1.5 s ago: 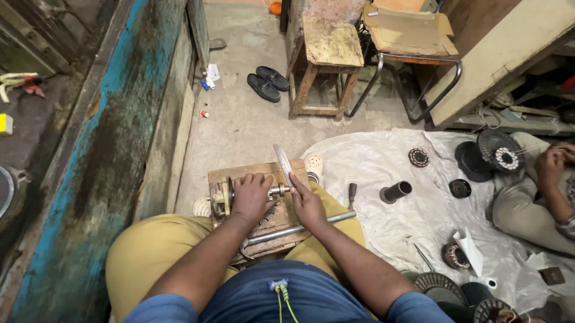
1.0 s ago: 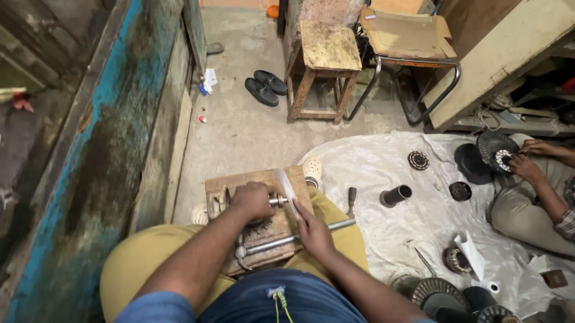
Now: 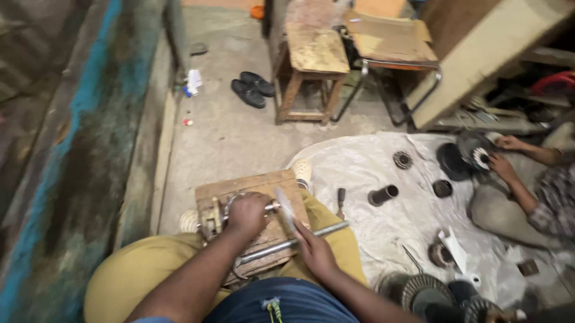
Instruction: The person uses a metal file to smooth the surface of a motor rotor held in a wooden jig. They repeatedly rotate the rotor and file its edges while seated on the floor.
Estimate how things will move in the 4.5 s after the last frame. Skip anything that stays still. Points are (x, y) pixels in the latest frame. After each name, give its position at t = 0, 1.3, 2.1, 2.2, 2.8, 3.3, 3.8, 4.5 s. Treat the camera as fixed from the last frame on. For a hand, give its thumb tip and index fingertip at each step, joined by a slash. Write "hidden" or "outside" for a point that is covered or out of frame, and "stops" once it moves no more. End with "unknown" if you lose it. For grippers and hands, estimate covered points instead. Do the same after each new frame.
flat metal file: (287, 212) (280, 182) (284, 204) (284, 205) (288, 210) (293, 215) (307, 207) (334, 233)
left hand: (270, 217)/(269, 204) (272, 213)/(267, 200) (269, 219)/(264, 196) (269, 219)/(263, 199) (263, 218)/(264, 202) (268, 214)/(264, 201) (269, 212)/(264, 196) (268, 214)/(262, 189)
right hand: (294, 231)/(291, 212) (286, 202)/(285, 183) (290, 226)/(288, 205) (292, 228)/(289, 208) (295, 231)/(293, 211) (300, 237)/(297, 216) (309, 224)/(310, 204) (328, 259)/(341, 231)

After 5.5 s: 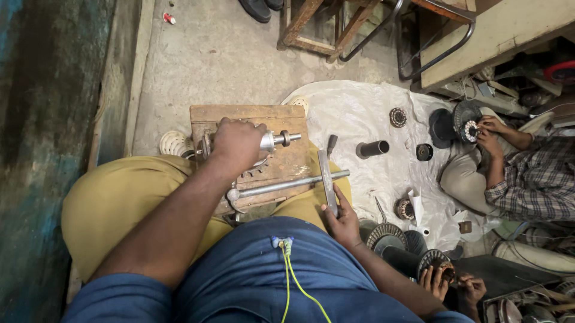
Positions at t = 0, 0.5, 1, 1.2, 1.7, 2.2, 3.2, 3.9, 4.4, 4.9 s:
flat metal file: (327, 180) (325, 157) (320, 149) (323, 143) (320, 144) (308, 150) (311, 149) (310, 124) (305, 124) (294, 106)
left hand: (266, 157)/(258, 137) (266, 157)/(258, 138) (268, 157)/(261, 139) (267, 157)/(261, 137) (267, 158)/(260, 139) (268, 155)/(261, 137) (290, 154)/(275, 128) (273, 149)/(275, 143) (273, 148)/(278, 140) (271, 147)/(271, 140)
right hand: (321, 205)/(334, 181) (322, 190)/(333, 167) (316, 175)/(320, 154) (319, 170)/(326, 149) (312, 165)/(318, 143) (314, 172)/(313, 155) (320, 177)/(318, 160) (313, 143)/(312, 129) (307, 132)/(306, 116) (301, 126)/(300, 109)

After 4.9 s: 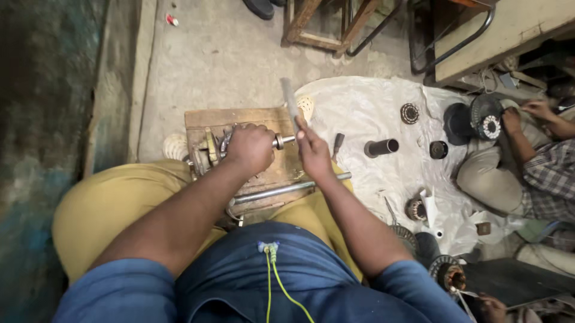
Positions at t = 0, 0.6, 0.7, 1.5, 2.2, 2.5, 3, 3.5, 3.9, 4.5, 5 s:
flat metal file: (292, 108) (300, 108) (301, 117) (307, 144) (297, 154) (293, 156) (295, 149) (309, 134) (285, 113) (283, 125) (278, 112)
left hand: (269, 150)/(269, 143) (270, 154)/(269, 146) (267, 157)/(269, 148) (271, 162)/(269, 151) (262, 156)/(262, 137) (257, 159)/(259, 142) (260, 157)/(261, 142) (265, 154)/(263, 143) (264, 156)/(265, 145) (260, 162)/(265, 147) (260, 162)/(264, 149)
right hand: (299, 128)/(298, 111) (301, 126)/(299, 110) (305, 137)/(303, 121) (313, 162)/(313, 146) (306, 184)/(303, 166) (302, 184)/(300, 167) (304, 173)/(301, 158) (317, 156)/(313, 142) (293, 137)/(291, 123) (294, 153)/(291, 138) (289, 146)/(286, 130)

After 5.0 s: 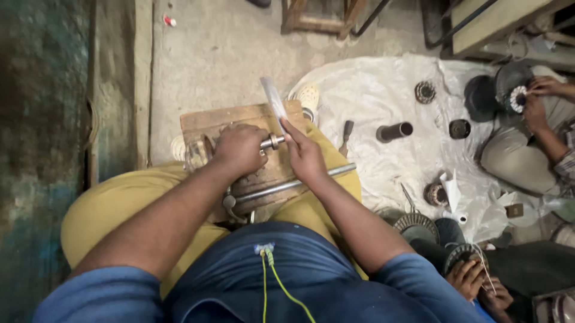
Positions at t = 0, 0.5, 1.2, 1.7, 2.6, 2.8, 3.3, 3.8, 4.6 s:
flat metal file: (275, 106) (275, 104) (291, 144) (301, 118) (296, 154) (297, 153) (293, 150) (277, 116) (299, 161)
left hand: (261, 158)/(264, 145) (261, 157)/(264, 140) (261, 158)/(265, 139) (263, 156)/(264, 137) (268, 159)/(263, 142) (267, 160)/(264, 137) (274, 159)/(264, 136) (267, 152)/(263, 147) (269, 148)/(264, 146)
right hand: (289, 141)/(285, 124) (288, 134)/(285, 118) (298, 171)/(294, 151) (305, 143)/(306, 125) (308, 184)/(302, 169) (308, 182)/(303, 168) (303, 182)/(302, 165) (290, 151)/(288, 134) (309, 176)/(304, 169)

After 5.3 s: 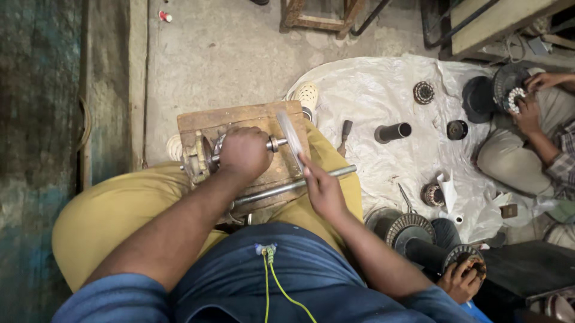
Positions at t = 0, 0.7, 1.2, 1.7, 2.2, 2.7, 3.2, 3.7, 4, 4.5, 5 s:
flat metal file: (291, 139) (288, 139) (295, 141) (313, 162) (310, 161) (310, 160) (306, 161) (299, 154) (288, 126) (283, 156) (293, 147)
left hand: (267, 151)/(263, 146) (269, 149)/(264, 144) (270, 143)/(266, 139) (272, 148)/(260, 136) (262, 156)/(252, 125) (266, 160)/(254, 132) (271, 157)/(262, 127) (282, 156)/(263, 145) (281, 158)/(264, 148) (280, 157)/(263, 147) (282, 156)/(268, 140)
right hand: (303, 167)/(300, 152) (300, 166)/(297, 149) (308, 170)/(304, 152) (318, 186)/(316, 169) (315, 185)/(314, 167) (315, 186)/(313, 169) (314, 192)/(311, 175) (311, 184)/(308, 168) (302, 159)/(300, 143) (296, 172)/(291, 160) (307, 179)/(303, 162)

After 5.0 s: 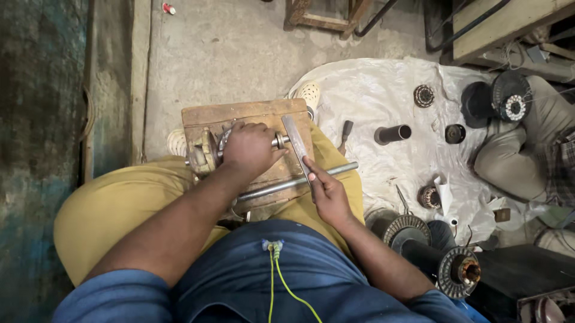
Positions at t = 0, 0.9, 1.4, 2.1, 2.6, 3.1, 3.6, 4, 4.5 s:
flat metal file: (296, 145) (296, 129) (299, 133) (327, 162) (322, 155) (318, 156) (317, 158) (306, 157) (303, 148)
left hand: (285, 154)/(271, 138) (289, 150)/(274, 139) (290, 148)/(273, 135) (287, 144)/(272, 129) (277, 151)/(258, 114) (267, 148)/(261, 122) (271, 155)/(259, 129) (271, 152)/(259, 120) (267, 150)/(265, 130)
right hand: (309, 178)/(305, 161) (306, 156)/(302, 139) (308, 160)/(304, 141) (332, 190)/(330, 173) (323, 187)/(326, 167) (320, 188)/(323, 169) (319, 190)/(321, 171) (315, 188)/(314, 171) (310, 177)/(309, 160)

